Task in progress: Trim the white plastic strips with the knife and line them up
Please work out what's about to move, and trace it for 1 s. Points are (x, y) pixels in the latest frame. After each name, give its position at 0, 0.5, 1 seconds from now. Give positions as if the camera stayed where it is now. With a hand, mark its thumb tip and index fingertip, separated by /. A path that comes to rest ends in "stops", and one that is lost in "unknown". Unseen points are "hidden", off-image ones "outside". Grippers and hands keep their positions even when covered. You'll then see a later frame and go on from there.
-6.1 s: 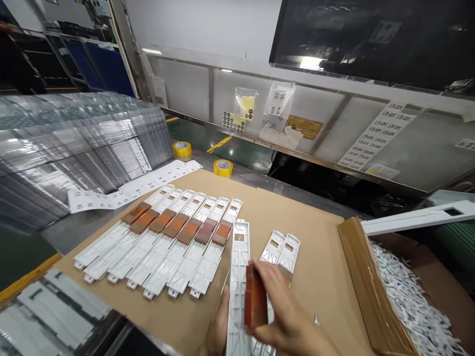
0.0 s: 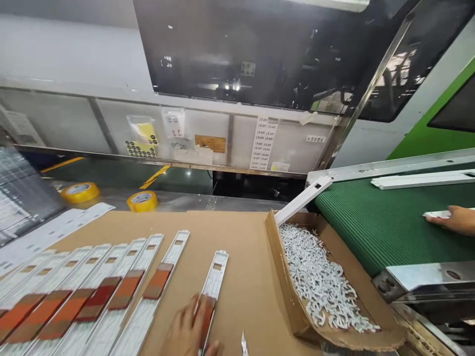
white slotted plastic strip: hidden (322, 245) outside

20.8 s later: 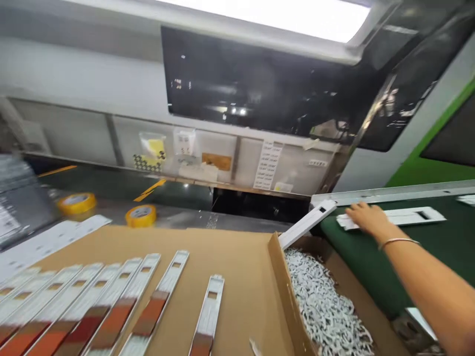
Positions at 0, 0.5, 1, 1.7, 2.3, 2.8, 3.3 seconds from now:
craft knife: (255, 348) (255, 348) outside outside hidden hidden hidden
long smooth white plastic strip: (392, 217) (291, 354) outside outside outside outside outside
right hand: (340, 209)/(344, 212) outside outside/(242, 347) outside unknown

